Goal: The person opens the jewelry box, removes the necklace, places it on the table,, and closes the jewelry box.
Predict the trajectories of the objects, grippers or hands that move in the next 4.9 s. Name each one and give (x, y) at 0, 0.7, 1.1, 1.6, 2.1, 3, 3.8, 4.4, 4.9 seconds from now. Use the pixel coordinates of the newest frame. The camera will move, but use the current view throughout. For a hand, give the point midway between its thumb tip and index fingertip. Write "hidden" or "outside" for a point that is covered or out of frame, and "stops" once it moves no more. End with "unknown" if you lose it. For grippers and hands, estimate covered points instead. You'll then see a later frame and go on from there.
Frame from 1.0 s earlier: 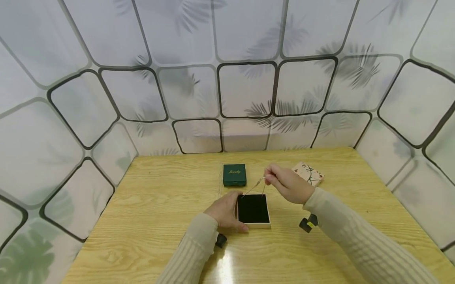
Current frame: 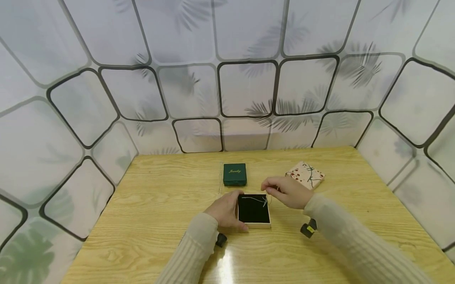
silver pendant necklace: (263, 201) (252, 208) (251, 208) (250, 209) (251, 208) (253, 209) (256, 213) (258, 204) (259, 203)
right hand: (263, 190) (252, 195) (247, 201) (246, 199) (247, 196) (245, 195) (246, 188) (262, 175) (264, 187)

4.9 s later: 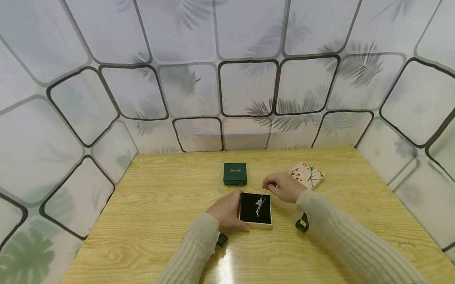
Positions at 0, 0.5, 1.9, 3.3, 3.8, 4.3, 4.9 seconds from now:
silver pendant necklace: (259, 203) (260, 203) (260, 204) (264, 201) (272, 190) (273, 186) (276, 187)
right hand: (265, 186) (263, 200) (263, 198) (271, 182) (272, 177) (274, 176) (278, 172)

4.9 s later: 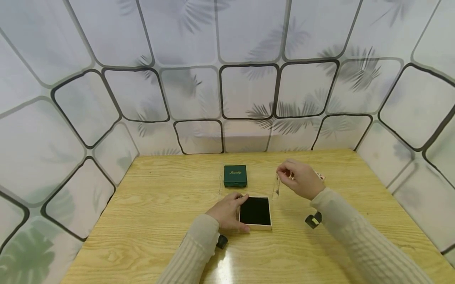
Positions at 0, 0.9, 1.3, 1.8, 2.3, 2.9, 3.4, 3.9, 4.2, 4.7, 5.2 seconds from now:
silver pendant necklace: (277, 189) (276, 191) (275, 195) (275, 193) (283, 191) (283, 189) (287, 190) (269, 189) (267, 188) (278, 180) (266, 189)
pink jewelry box base with black lining: (255, 212) (254, 213) (249, 214) stops
left hand: (250, 211) (249, 211) (244, 212) stops
right hand: (278, 174) (277, 180) (275, 185) (274, 178) (273, 172) (275, 165) (274, 167) (270, 168) (271, 166) (277, 162) (271, 171)

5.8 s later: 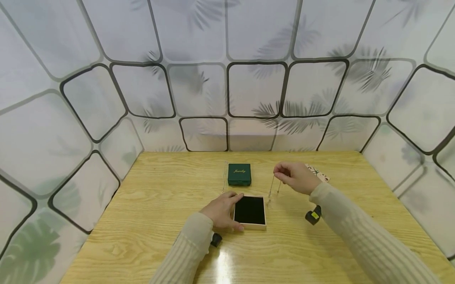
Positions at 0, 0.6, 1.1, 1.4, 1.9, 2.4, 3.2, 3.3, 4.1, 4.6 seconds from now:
silver pendant necklace: (269, 196) (267, 184) (264, 179) (264, 177) (265, 176) (266, 175) (270, 175) stops
right hand: (274, 176) (270, 167) (265, 161) (265, 160) (265, 158) (265, 161) (267, 155) (269, 155) (301, 151) (312, 172)

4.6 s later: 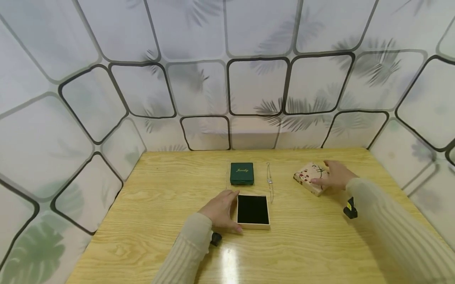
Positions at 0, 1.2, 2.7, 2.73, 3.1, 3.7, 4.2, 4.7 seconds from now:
pink jewelry box base with black lining: (252, 211) (253, 211) (253, 212) (253, 212) (252, 220) stops
pink floral jewelry box lid: (311, 177) (313, 180) (271, 197) (270, 198) (259, 211) (253, 214) (256, 216) (258, 218)
right hand: (317, 170) (318, 179) (276, 190) (275, 191) (264, 202) (259, 205) (260, 206) (260, 210)

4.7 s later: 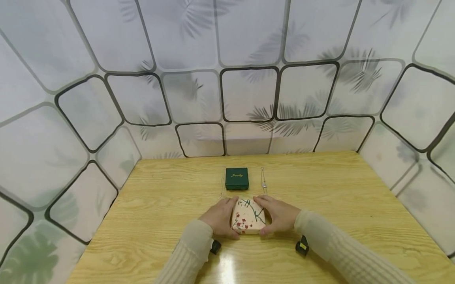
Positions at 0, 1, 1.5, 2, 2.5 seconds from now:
pink jewelry box base with black lining: (249, 226) (250, 225) (262, 214) (279, 194) (283, 183)
pink floral jewelry box lid: (249, 215) (250, 215) (262, 203) (279, 185) (283, 176)
right hand: (255, 213) (256, 214) (268, 202) (285, 182) (289, 172)

